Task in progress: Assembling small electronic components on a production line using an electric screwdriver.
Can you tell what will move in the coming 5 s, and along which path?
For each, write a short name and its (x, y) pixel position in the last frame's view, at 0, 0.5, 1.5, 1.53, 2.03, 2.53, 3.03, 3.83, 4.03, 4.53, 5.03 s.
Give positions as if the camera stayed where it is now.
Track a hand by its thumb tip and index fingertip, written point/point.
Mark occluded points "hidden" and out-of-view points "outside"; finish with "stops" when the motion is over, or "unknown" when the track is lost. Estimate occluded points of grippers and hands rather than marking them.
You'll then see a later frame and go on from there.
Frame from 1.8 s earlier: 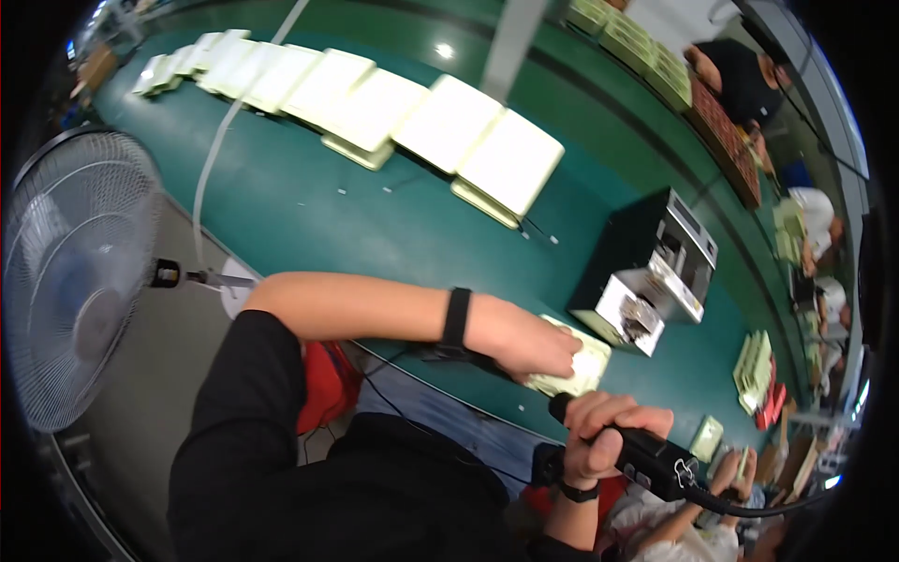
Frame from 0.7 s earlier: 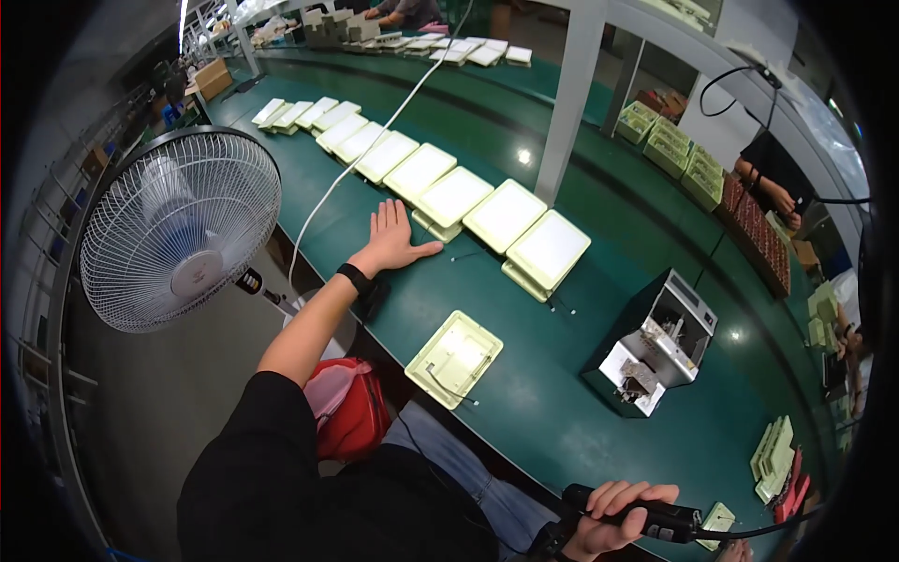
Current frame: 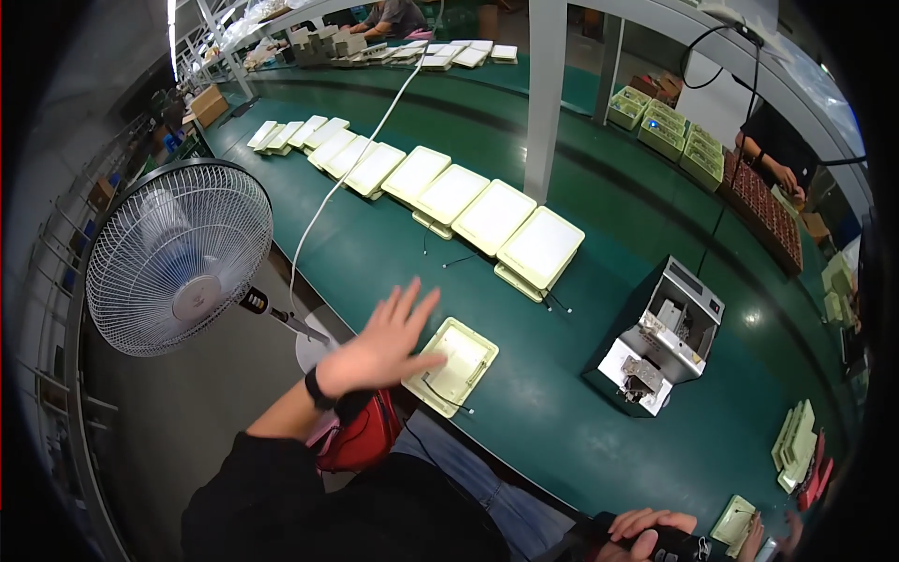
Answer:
black electric screwdriver: (657, 544) (664, 526) (654, 542) (655, 541) (668, 522) (659, 511) outside (727, 407) (713, 380) (638, 410) (631, 419)
pale green lamp housing with wire: (451, 367) (487, 386) (586, 289) (583, 283) (552, 269) (521, 246) (495, 237) stops
pale green lamp housing with wire: (733, 523) (733, 523) (733, 523) (733, 523) (733, 523) (733, 523) (733, 523) (563, 461) (557, 465) stops
white-faced lamp panel: (541, 247) (541, 247) (541, 247) (541, 247) (507, 232) (479, 214) (458, 202) stops
white-faced lamp panel: (494, 216) (494, 216) (494, 216) (494, 216) (466, 207) (443, 197) (426, 185) stops
white-faced lamp panel: (452, 194) (452, 194) (452, 194) (452, 194) (429, 188) (410, 181) (395, 170) stops
white-faced lamp panel: (416, 174) (416, 174) (416, 174) (416, 174) (401, 171) (386, 169) (373, 159) stops
left hand: (440, 359)/(430, 291) (478, 421)/(492, 361) (585, 337)/(604, 289) (589, 333)/(605, 284) (561, 306)/(568, 259) (520, 276)/(528, 238) (611, 496)/(649, 477) (531, 478)/(569, 463) (525, 479)/(560, 463) stops
right hand: (651, 536)/(670, 518) (646, 514)/(669, 502) (628, 525)/(656, 512) (630, 525)/(658, 512) (650, 513)/(673, 500) (642, 498)/(664, 485) outside (712, 383)/(740, 374) (703, 359)/(724, 349) (620, 400)/(644, 393) (614, 405)/(638, 403)

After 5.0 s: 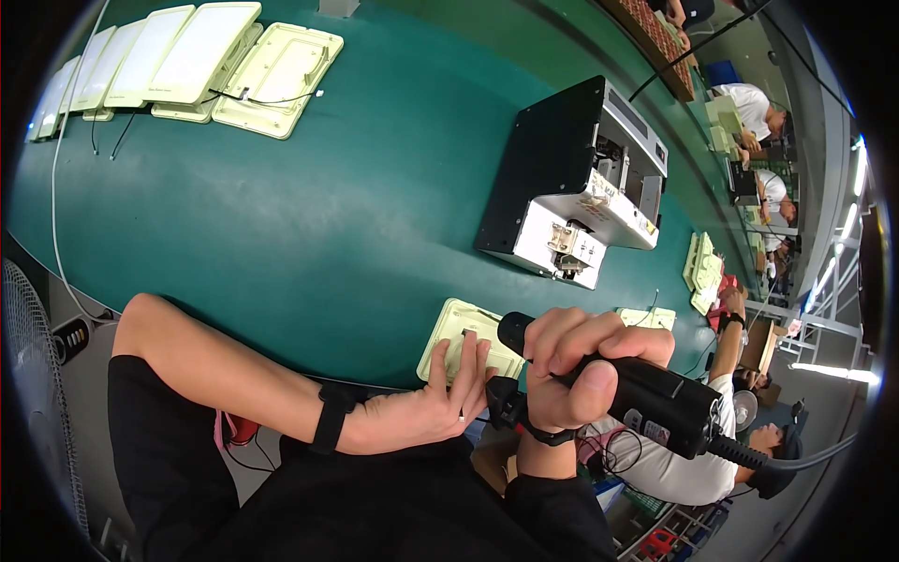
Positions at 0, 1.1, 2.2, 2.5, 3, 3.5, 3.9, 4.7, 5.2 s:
black electric screwdriver: (625, 382) (673, 372) (656, 378) (655, 374) (718, 396) (676, 393) (657, 393) (726, 348) (609, 408)
pale green lamp housing with wire: (471, 344) (482, 335) (482, 336) (483, 334) (489, 320) (487, 315) (488, 317) (488, 317) (482, 312)
left hand: (458, 396)/(478, 361) (455, 384)/(488, 350) (456, 386)/(487, 350) (457, 386)/(479, 350) (455, 384)/(477, 348) (452, 378)/(485, 344) (451, 380)/(486, 345) (448, 385)/(462, 351) (451, 386)/(468, 350)
right hand: (602, 372)/(616, 337) (670, 350)/(682, 322) (662, 367)/(667, 346) (651, 354)/(656, 339) (741, 369)/(738, 349) (693, 374)/(701, 349) (666, 377)/(673, 358) (757, 341)/(755, 324) (609, 406)/(632, 354)

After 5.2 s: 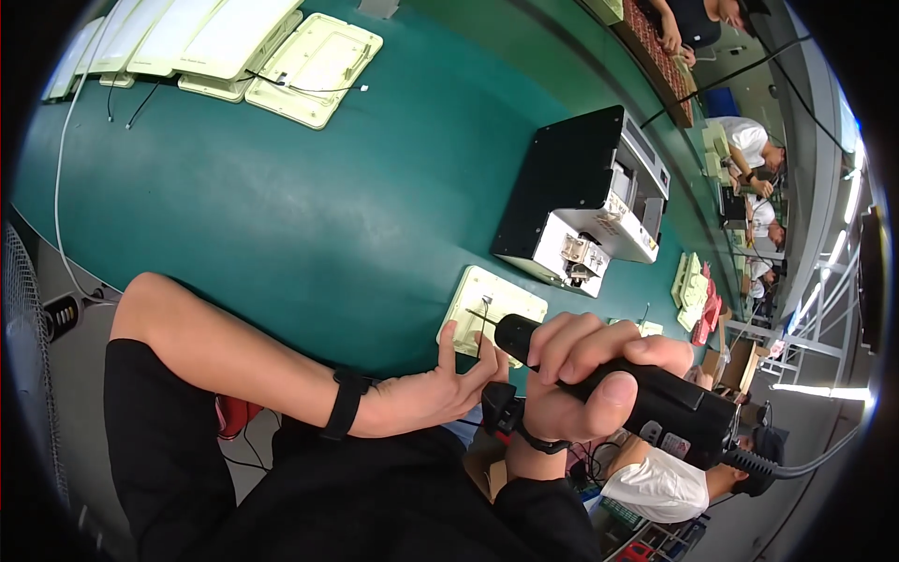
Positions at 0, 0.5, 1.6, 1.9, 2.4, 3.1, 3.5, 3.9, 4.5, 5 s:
black electric screwdriver: (629, 391) (617, 371) (718, 337) (700, 397) (700, 366) (642, 417) (651, 419) (719, 331) (624, 434) (616, 432)
pale green lamp housing with wire: (493, 315) (489, 316) (503, 324) (509, 310) stops
left hand: (457, 385)/(475, 351) (454, 385)/(460, 350) (453, 340)/(475, 331) (459, 342)/(498, 327) (457, 341)/(504, 328) (459, 342)/(502, 327) (458, 341)/(501, 322) (456, 340)/(495, 318) (456, 341)/(482, 317) (455, 341)/(481, 319)
right hand: (631, 387)/(646, 346) (602, 362)/(617, 323) (726, 313)/(736, 295) (708, 371)/(726, 355) (707, 345)/(716, 331) (634, 400)/(643, 389) (655, 408)/(661, 392) (737, 300)/(745, 290) (617, 435)/(633, 402) (610, 436)/(627, 407)

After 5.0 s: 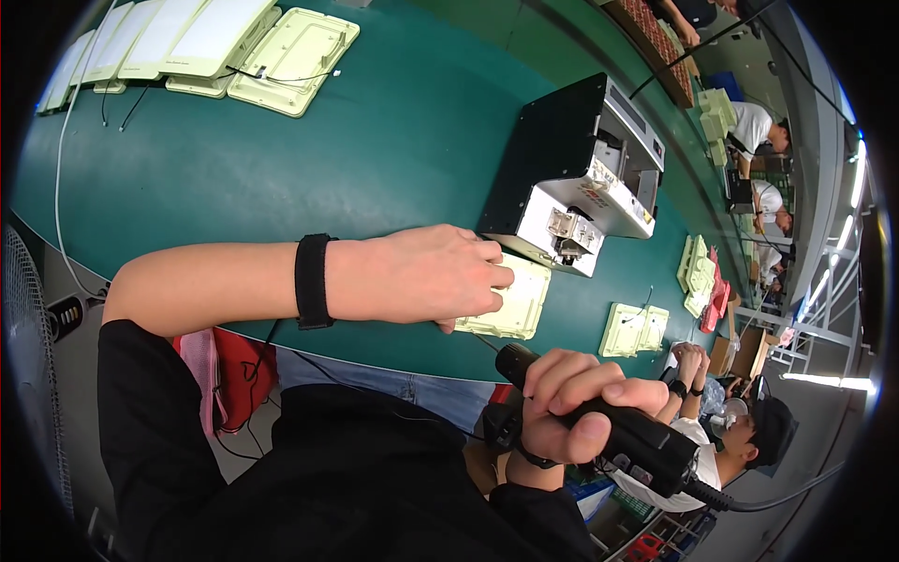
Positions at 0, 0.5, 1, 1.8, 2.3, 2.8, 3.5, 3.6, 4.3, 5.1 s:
black electric screwdriver: (607, 421) (604, 418) (644, 449) (632, 428) (646, 460) (661, 522) (739, 318) (727, 315) (652, 337) (715, 322)
pale green lamp housing with wire: (500, 295) (504, 292) (423, 303) (289, 40) stops
pale green lamp housing with wire: (622, 330) (622, 330) (622, 330) (622, 330) (622, 330) (607, 324) (461, 316) stops
left hand: (444, 324)/(470, 301) (444, 322)/(472, 300) (386, 365)/(418, 326) (247, 22)/(256, 7) (439, 210)/(468, 198) (573, 373)/(610, 350) (445, 370)/(457, 343) (447, 369)/(460, 342) stops
right hand: (598, 427)/(621, 393) (585, 416)/(606, 384) (652, 456)/(650, 417) (635, 430)/(627, 402) (645, 464)/(643, 437) (654, 535)/(662, 507) (745, 298)/(743, 272) (736, 289)/(735, 265) (641, 318)/(646, 295) (739, 301)/(736, 279)

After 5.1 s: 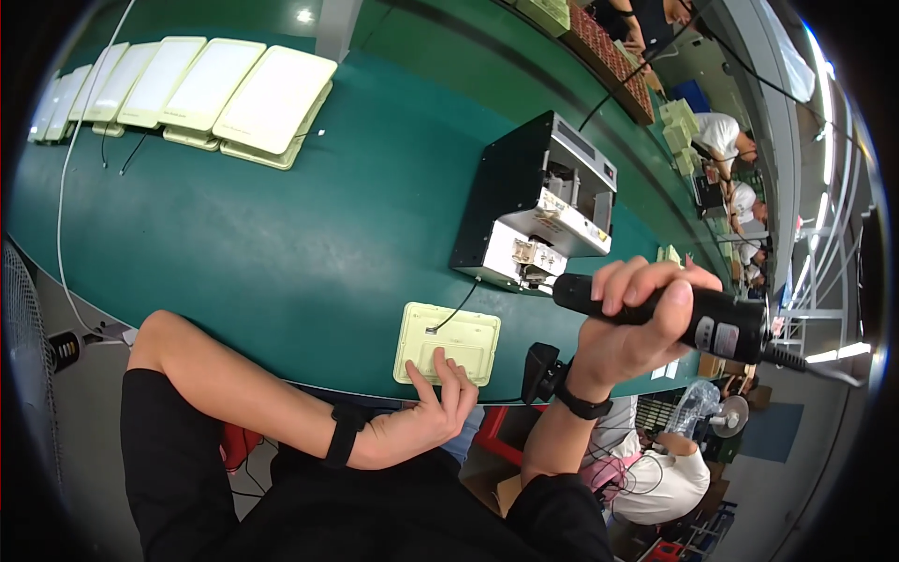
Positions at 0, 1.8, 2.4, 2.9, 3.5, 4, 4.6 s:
black electric screwdriver: (667, 312) (671, 293) (626, 376) (616, 373) (673, 303) (539, 376) (703, 329)
pale green lamp housing with wire: (448, 344) (443, 334) (448, 334) (454, 332) (447, 339) (432, 332) (440, 334)
left hand: (439, 388)/(450, 362) (433, 381)/(453, 355) (434, 384)/(454, 355) (434, 386)/(454, 354) (435, 385)/(455, 355) (417, 392)/(439, 360) (436, 381)/(463, 356)
right hand: (686, 289)/(682, 271) (681, 255)/(680, 244) (628, 364)/(634, 341) (613, 359)/(617, 342) (699, 275)/(696, 257) (535, 399)/(550, 333) (772, 366)/(757, 334)

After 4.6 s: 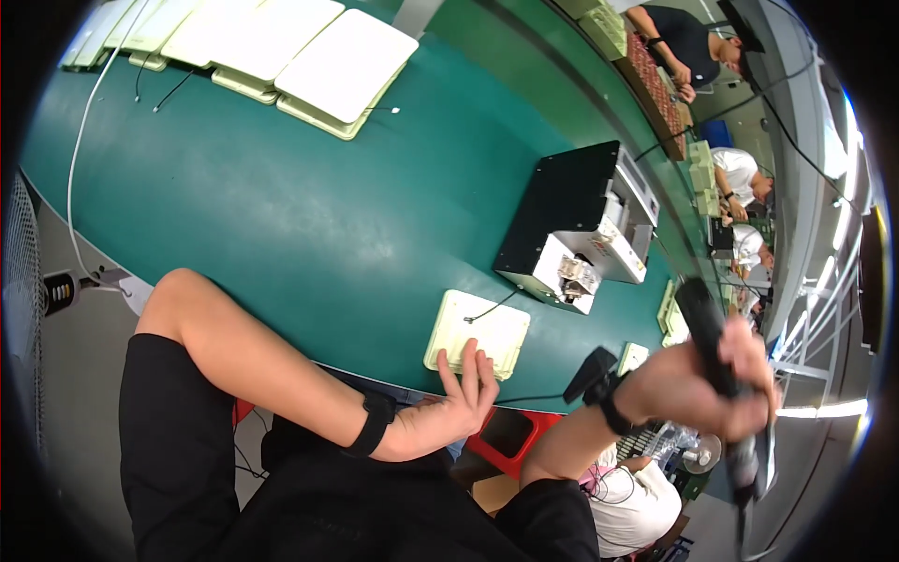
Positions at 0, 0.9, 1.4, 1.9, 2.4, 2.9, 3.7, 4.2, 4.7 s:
black electric screwdriver: (719, 365) (636, 397) (578, 389) (553, 403) (471, 331) (481, 324) (633, 403) (718, 437) (683, 351)
pale green lamp housing with wire: (478, 334) (476, 334) (474, 332) (453, 321) (484, 307) (476, 299) (481, 332) (445, 327) (453, 325)
left hand: (454, 377)/(484, 356) (439, 379)/(468, 357) (435, 388)/(439, 375) (428, 407)/(435, 386) (427, 384)/(419, 374) (419, 364)/(420, 348) (456, 365)/(471, 332) (406, 370)/(430, 320) (411, 370)/(437, 314)
right hand: (770, 404)/(761, 376) (663, 408)/(664, 370) (554, 425)/(584, 366) (482, 407)/(512, 368) (431, 361)/(445, 331) (442, 383)/(433, 333) (570, 443)/(589, 417) (722, 441)/(724, 397) (717, 335)/(716, 315)

